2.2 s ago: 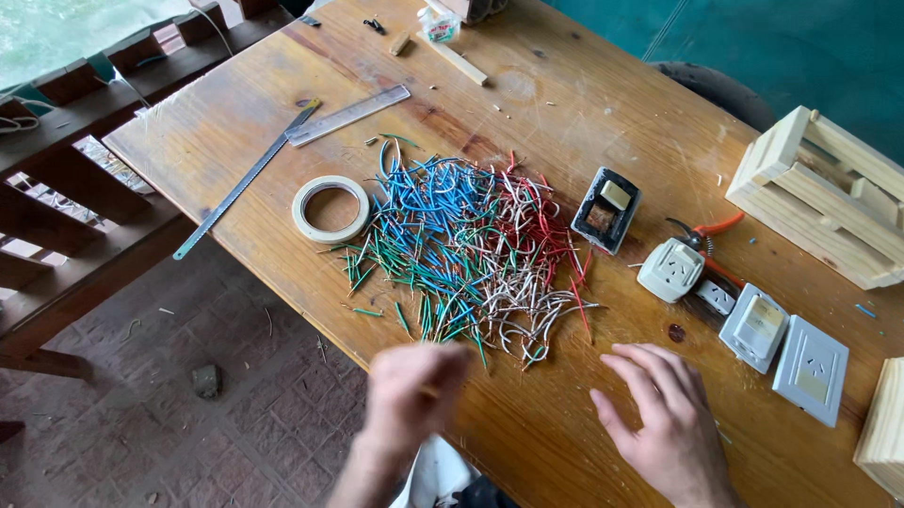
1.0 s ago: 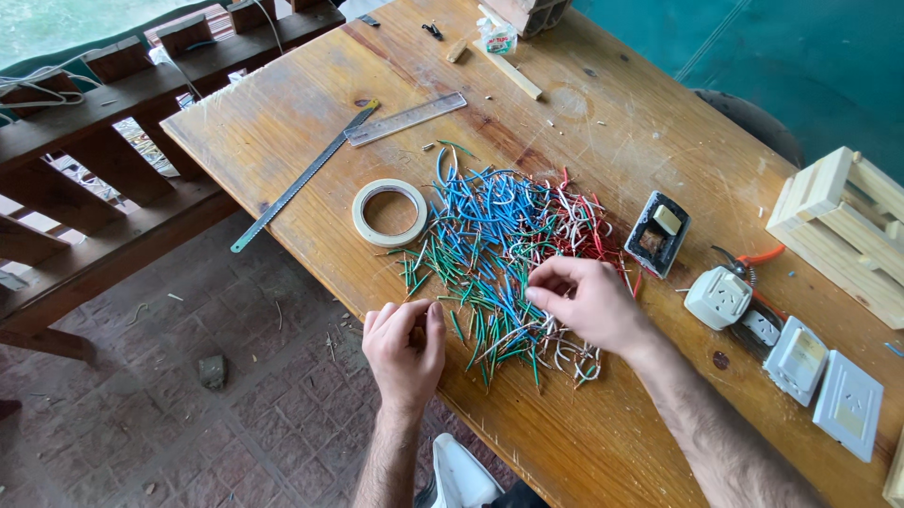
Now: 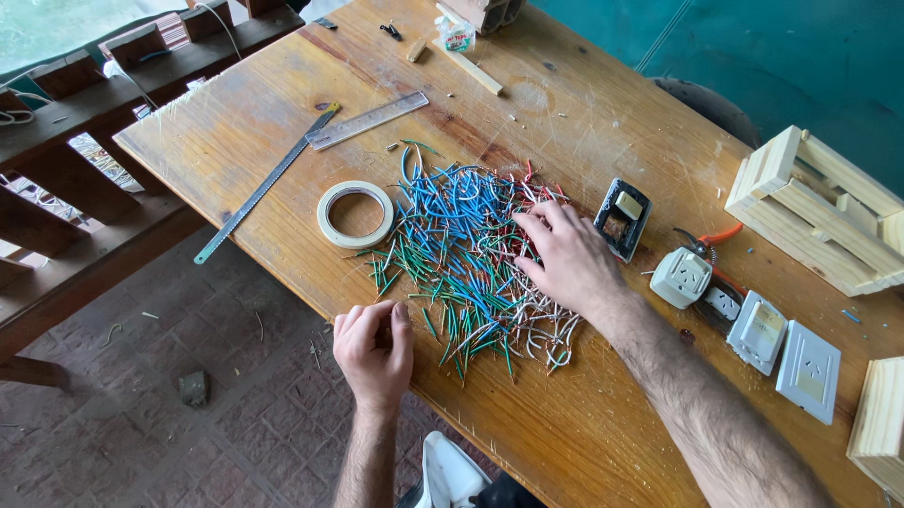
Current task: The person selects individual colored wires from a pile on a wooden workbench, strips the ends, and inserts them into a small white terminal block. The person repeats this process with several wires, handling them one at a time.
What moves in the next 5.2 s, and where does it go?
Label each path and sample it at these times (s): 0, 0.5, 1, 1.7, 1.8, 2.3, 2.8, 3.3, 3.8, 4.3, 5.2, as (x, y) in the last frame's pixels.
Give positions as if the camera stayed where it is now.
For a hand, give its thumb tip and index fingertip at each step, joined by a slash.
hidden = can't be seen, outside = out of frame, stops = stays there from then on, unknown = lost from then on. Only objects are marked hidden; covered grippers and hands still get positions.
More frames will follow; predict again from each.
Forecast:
left hand: (399, 306)/(402, 309) (399, 306)/(401, 308) (396, 304)/(398, 306) (377, 306)/(377, 314) (378, 303)/(378, 312) (393, 306)/(395, 314) stops
right hand: (519, 257)/(516, 219) (558, 270)/(548, 231) (581, 284)/(576, 246) (610, 280)/(600, 258) (608, 282)/(600, 259) (549, 264)/(543, 246) (473, 239)/(456, 181) (502, 257)/(492, 212) (511, 240)/(503, 209) (479, 217)/(489, 215) (583, 235)/(577, 224)

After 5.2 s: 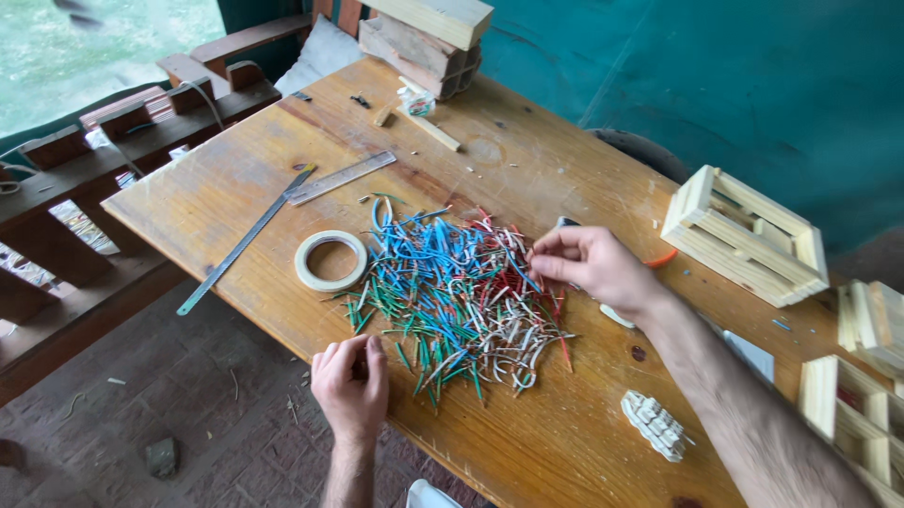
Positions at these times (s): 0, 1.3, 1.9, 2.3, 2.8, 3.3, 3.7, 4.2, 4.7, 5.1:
short thin wire with blue insulation: (534, 258) (770, 455) (758, 438) (759, 448) (756, 448) (751, 447) (751, 444) (758, 444) (749, 439) (743, 434)
left hand: (374, 339)/(373, 346) (776, 462)/(770, 454) (761, 431)/(752, 434) (757, 445)/(754, 440) (756, 438)/(746, 439) (750, 447)/(743, 448) (743, 437)/(739, 439) (749, 442)/(749, 438) (742, 437)/(743, 429) (733, 426)/(733, 425)
right hand: (534, 267)/(529, 258) (765, 455)/(760, 451) (757, 456)/(758, 455) (740, 453)/(736, 437) (739, 454)/(738, 445) (754, 460)/(753, 454) (759, 457)/(754, 445) (774, 454)/(769, 446) (777, 456)/(770, 447) (766, 451)/(764, 448)

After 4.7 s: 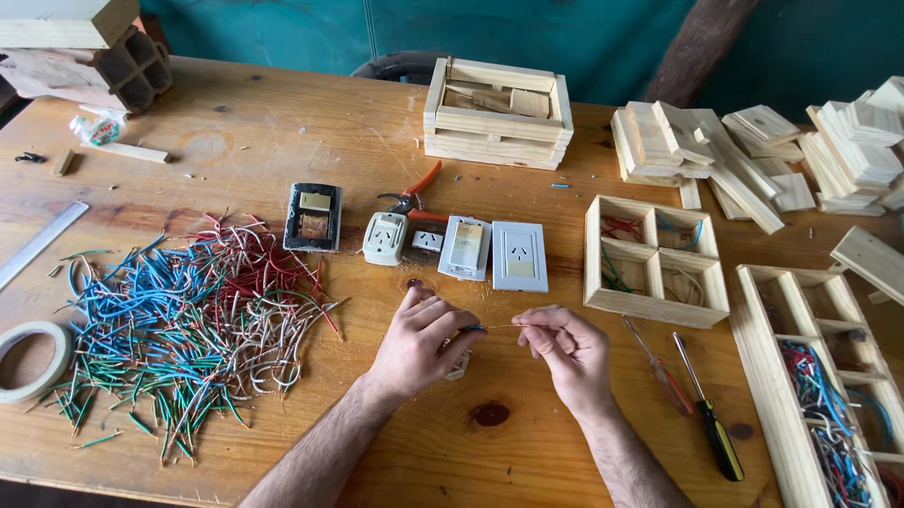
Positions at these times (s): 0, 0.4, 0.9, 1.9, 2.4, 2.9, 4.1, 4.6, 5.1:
left hand: (482, 330)/(478, 323) (476, 322)/(471, 322) (473, 319)/(468, 323) (475, 319)/(469, 317) (476, 322)/(467, 316) (477, 319)/(469, 317) (492, 339)/(482, 342) stops
right hand: (530, 327)/(522, 322) (526, 325)/(525, 323) (528, 320)/(527, 321) (525, 325)/(522, 325) (533, 324)/(529, 324) (524, 327)/(522, 314) (505, 341)/(503, 335) (502, 340)/(503, 333) (510, 343)/(507, 334)

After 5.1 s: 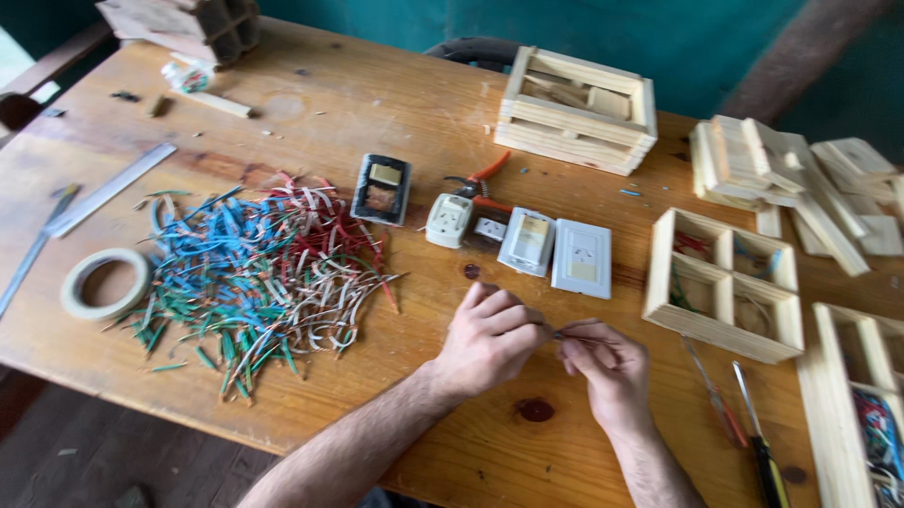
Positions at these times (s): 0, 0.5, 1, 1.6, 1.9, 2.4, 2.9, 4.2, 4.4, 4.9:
left hand: (537, 324)/(545, 335) (562, 350)/(555, 316) (553, 326)/(547, 323) (556, 328)/(554, 318) (553, 323)/(549, 321) (531, 309)/(540, 326) (543, 307)/(536, 309) (526, 302)/(533, 318) (532, 302)/(527, 316) (540, 308)/(536, 310)
right hand: (567, 345)/(563, 335) (578, 341)/(575, 332) (566, 340)/(564, 334) (579, 339)/(578, 334) (578, 338)/(576, 331) (572, 337)/(571, 334) (585, 333)/(583, 329) (574, 334)/(573, 334) (573, 333)/(571, 335) (582, 334)/(579, 332)

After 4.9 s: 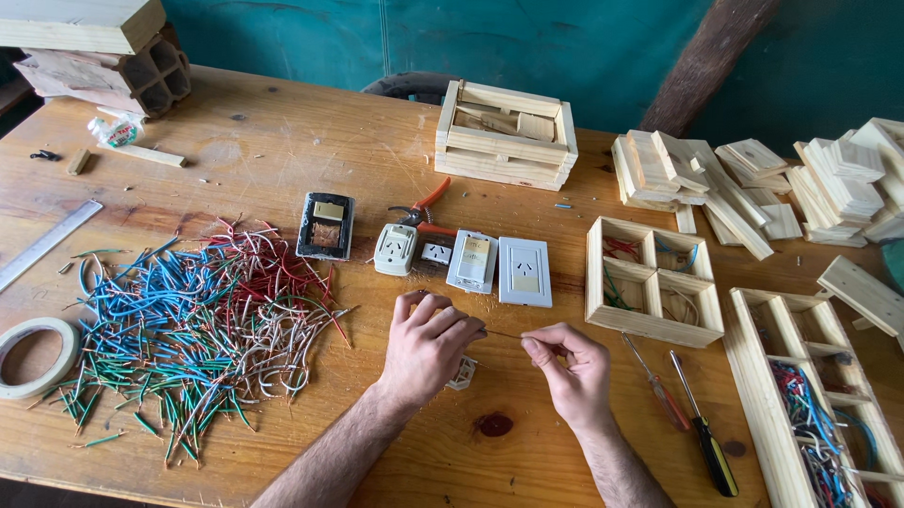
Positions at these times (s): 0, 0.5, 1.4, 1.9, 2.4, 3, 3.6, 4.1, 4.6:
short thin wire with blue insulation: (503, 334) (502, 334) (507, 336) (503, 340) (374, 405) (264, 404) (216, 385) hidden hidden
left hand: (484, 323)/(480, 325) (490, 331)/(477, 322) (492, 332)/(479, 328) (489, 335)/(472, 336) (368, 406)/(354, 410) (244, 408)/(240, 414) (203, 399)/(201, 400) (122, 407)/(104, 396) (126, 408)/(130, 398)
right hand: (526, 342)/(524, 341) (535, 341)/(533, 340) (534, 343)/(533, 343) (534, 345)/(533, 343) (391, 417)/(388, 351) (283, 403)/(287, 396) (246, 373)/(230, 370) (227, 348)/(226, 315) (179, 292)/(184, 282)

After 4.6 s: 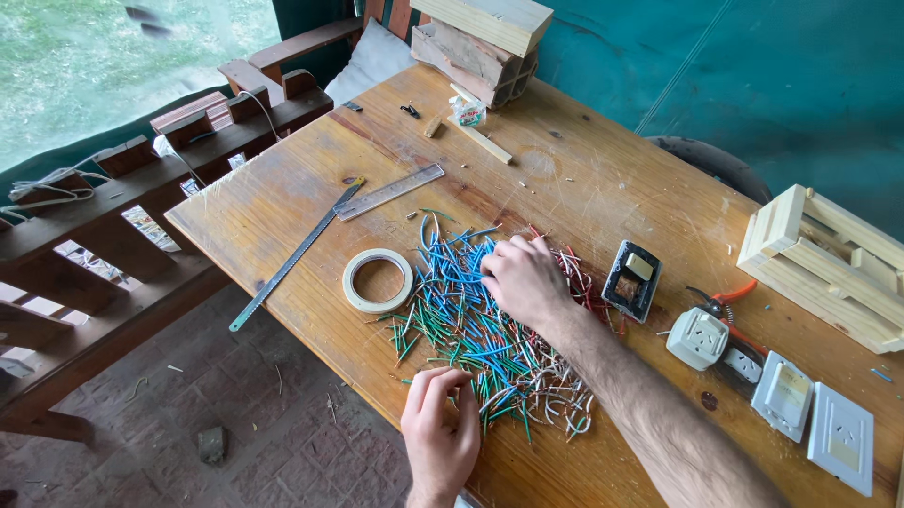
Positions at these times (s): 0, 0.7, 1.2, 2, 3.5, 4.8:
short dark wire piece: hidden (533, 347) (606, 452) (563, 454) hidden hidden
left hand: (462, 384)/(470, 379) (500, 384)/(490, 356) (591, 433)/(587, 432) (538, 425)/(535, 424) (447, 393)/(451, 401) (446, 392)/(454, 404)
right hand: (480, 281)/(486, 274) (538, 356)/(538, 345) (619, 470)/(616, 459) (576, 475)/(573, 467) (503, 302)/(504, 284) (545, 273)/(531, 247)

